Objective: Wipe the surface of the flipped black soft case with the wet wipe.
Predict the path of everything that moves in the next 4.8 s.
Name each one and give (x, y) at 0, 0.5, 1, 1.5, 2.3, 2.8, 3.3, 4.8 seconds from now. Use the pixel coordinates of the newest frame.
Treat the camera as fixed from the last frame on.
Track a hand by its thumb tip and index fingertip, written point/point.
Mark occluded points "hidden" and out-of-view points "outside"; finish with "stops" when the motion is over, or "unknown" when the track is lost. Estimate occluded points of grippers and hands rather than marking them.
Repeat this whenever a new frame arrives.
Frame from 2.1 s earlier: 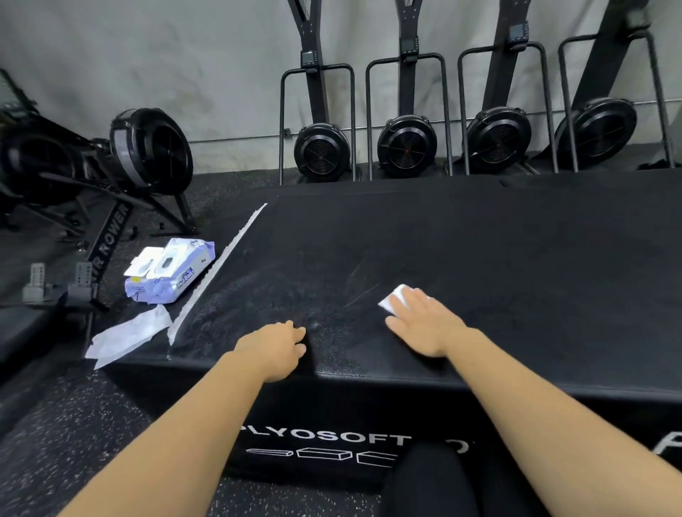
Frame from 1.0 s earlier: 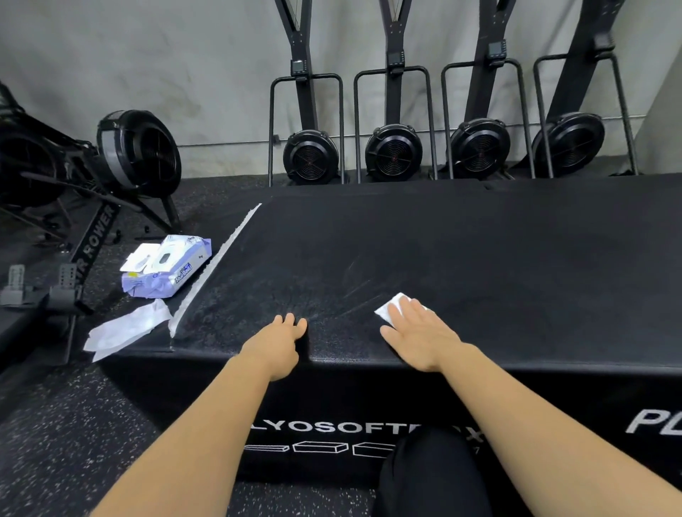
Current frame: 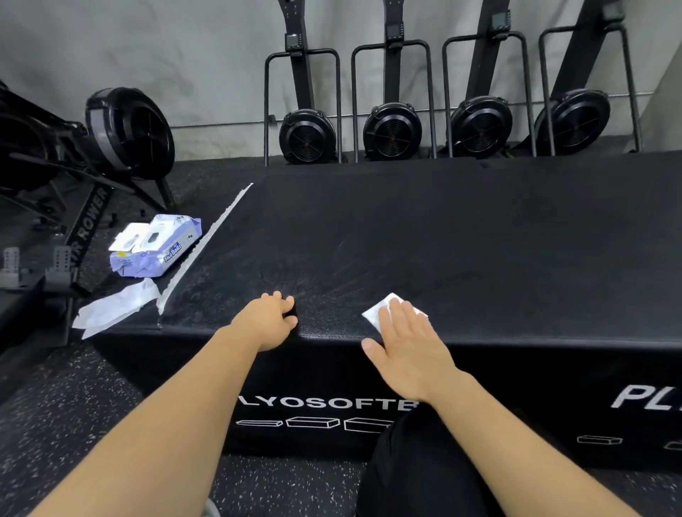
folded white wet wipe: (389, 313) (325, 323) (432, 316) (377, 308) (415, 310) (417, 295) (434, 286) (410, 263)
left hand: (290, 315)/(290, 292) (293, 315)/(290, 291) (314, 310)/(310, 290) (336, 307)/(335, 282) (332, 309)/(332, 287) (333, 309)/(332, 288) (332, 308)/(332, 290) (358, 285)/(355, 272)
right hand: (366, 339)/(381, 303) (314, 358)/(317, 314) (432, 344)/(437, 304) (362, 333)/(371, 299) (397, 327)/(408, 304) (414, 315)/(410, 303) (417, 300)/(432, 286) (406, 278)/(405, 265)

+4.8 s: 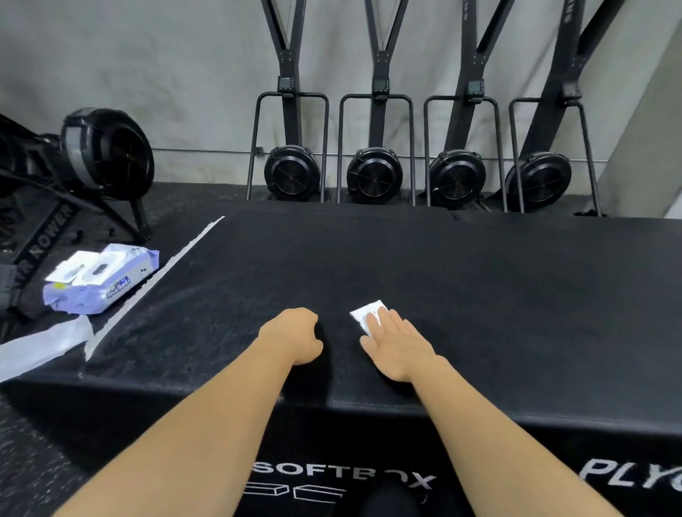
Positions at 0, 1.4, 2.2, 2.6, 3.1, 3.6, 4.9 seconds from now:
folded white wet wipe: (371, 318) (410, 292) (369, 290) (407, 284) (322, 291) (417, 271) (381, 260)
left hand: (313, 339)/(314, 323) (318, 346)/(309, 304) (319, 345)/(310, 303) (320, 345)/(310, 304) (320, 346)/(308, 309) (319, 346)/(310, 304) (358, 300)/(325, 260)
right hand: (365, 334)/(366, 318) (400, 306)/(408, 293) (365, 305)/(365, 288) (390, 294)/(402, 288) (320, 302)/(320, 289) (405, 281)/(412, 280) (371, 268)/(379, 263)

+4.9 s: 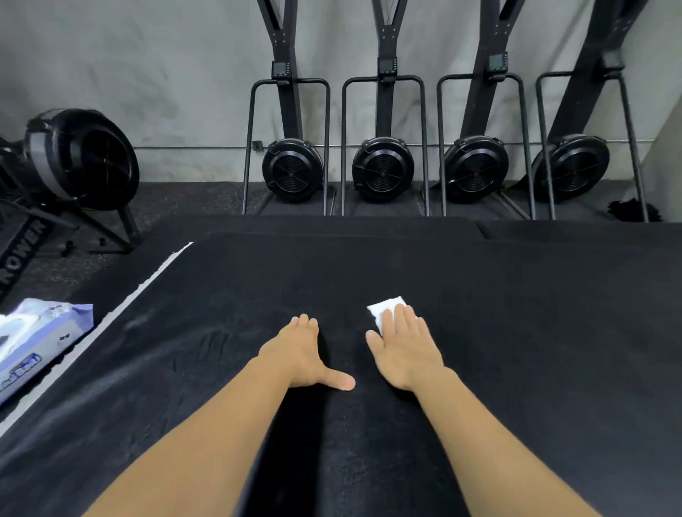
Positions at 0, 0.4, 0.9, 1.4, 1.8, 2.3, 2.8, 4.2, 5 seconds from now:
folded white wet wipe: (388, 313) (354, 308) (446, 295) (347, 296) (442, 279) (354, 296) (438, 262) (376, 273) (420, 248)
left hand: (354, 385)/(311, 313) (352, 386)/(311, 313) (354, 386)/(312, 313) (353, 386)/(313, 312) (354, 387)/(313, 314) (359, 349)/(320, 316) (376, 326)/(338, 277) (375, 327)/(344, 278) (376, 326)/(345, 271)
right hand: (373, 329)/(385, 315) (349, 326)/(352, 308) (425, 307)/(442, 290) (345, 311)/(345, 297) (435, 291)/(438, 285) (346, 315)/(349, 289) (430, 274)/(434, 262) (369, 290)/(371, 271) (407, 257)/(415, 250)

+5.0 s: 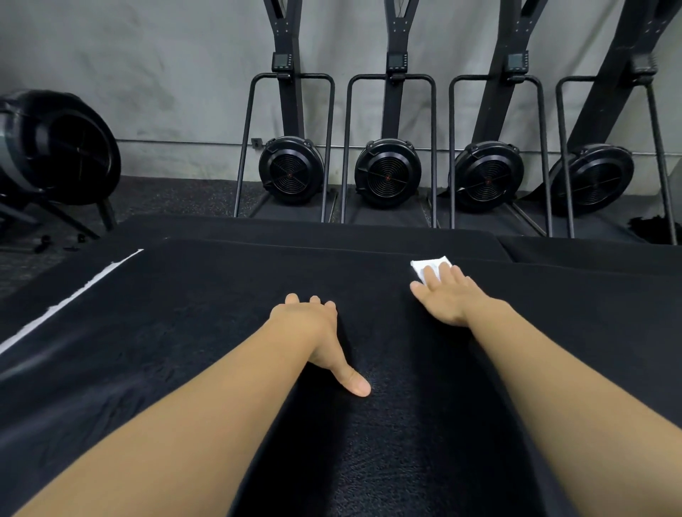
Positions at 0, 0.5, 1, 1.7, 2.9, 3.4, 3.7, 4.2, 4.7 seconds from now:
folded white wet wipe: (432, 271) (345, 275) (446, 257) (408, 260) (498, 263) (435, 304) (469, 283) (493, 289) (472, 294)
left hand: (368, 390)/(331, 300) (366, 390)/(332, 300) (366, 391)/(331, 302) (365, 392)/(347, 294) (413, 377)/(402, 308) stops
right hand: (414, 283)/(424, 273) (341, 289)/(337, 271) (436, 266)/(439, 256) (403, 272)/(400, 264) (490, 274)/(488, 267) (432, 332)/(423, 301) (467, 301)/(458, 282) (477, 305)/(480, 287) (470, 313)/(461, 289)

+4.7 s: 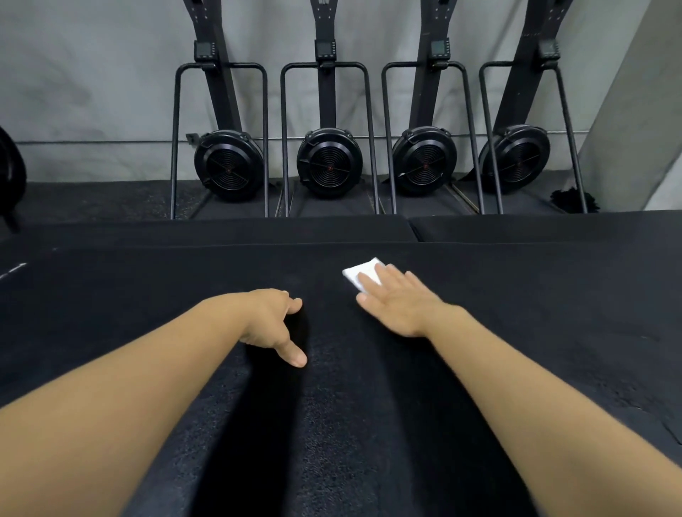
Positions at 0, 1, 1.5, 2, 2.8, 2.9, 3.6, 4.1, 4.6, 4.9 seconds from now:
folded white wet wipe: (365, 275) (377, 290) (389, 294) (379, 298) (325, 354) (325, 351) (371, 329) (391, 326) (404, 347) (346, 423)
left hand: (303, 360)/(301, 296) (304, 360)/(301, 295) (305, 361)/(301, 296) (305, 360)/(300, 296) (303, 360)/(300, 294) (303, 360)/(301, 294) (305, 361)/(300, 296) (303, 357)/(294, 300) (299, 355)/(288, 314) (278, 407)/(289, 368)
right hand: (361, 294)/(358, 271) (374, 313)/(370, 285) (368, 317)/(380, 286) (376, 322)/(372, 293) (306, 405)/(312, 349) (318, 393)/(315, 345) (351, 369)/(359, 322) (386, 358)/(381, 321) (383, 385)/(392, 336) (336, 487)/(335, 410)

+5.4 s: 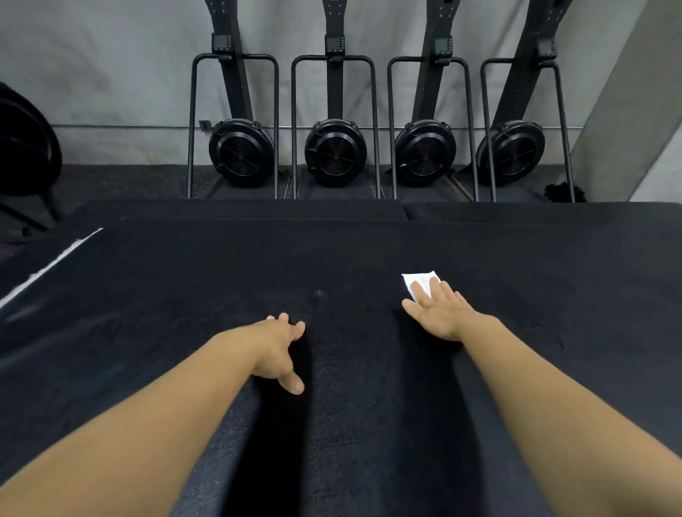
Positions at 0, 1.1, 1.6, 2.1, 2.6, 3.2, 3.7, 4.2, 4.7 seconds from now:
folded white wet wipe: (422, 286) (427, 301) (351, 379) (444, 331) (348, 419) (441, 384) (334, 466) (436, 422) (331, 503)
left hand: (300, 384)/(304, 317) (299, 386)/(302, 318) (297, 396)/(293, 346) (297, 446)/(296, 369) (298, 447)/(293, 373) (278, 508)/(286, 413) (280, 509)/(286, 414) (281, 508)/(285, 415) outside/(260, 437)
right hand: (405, 301)/(414, 281) (412, 318)/(419, 296) (340, 421)/(344, 370) (427, 350)/(434, 322) (327, 474)/(340, 407) (413, 413)/(426, 371) outside/(328, 448) (410, 459)/(421, 404) outside/(324, 479)

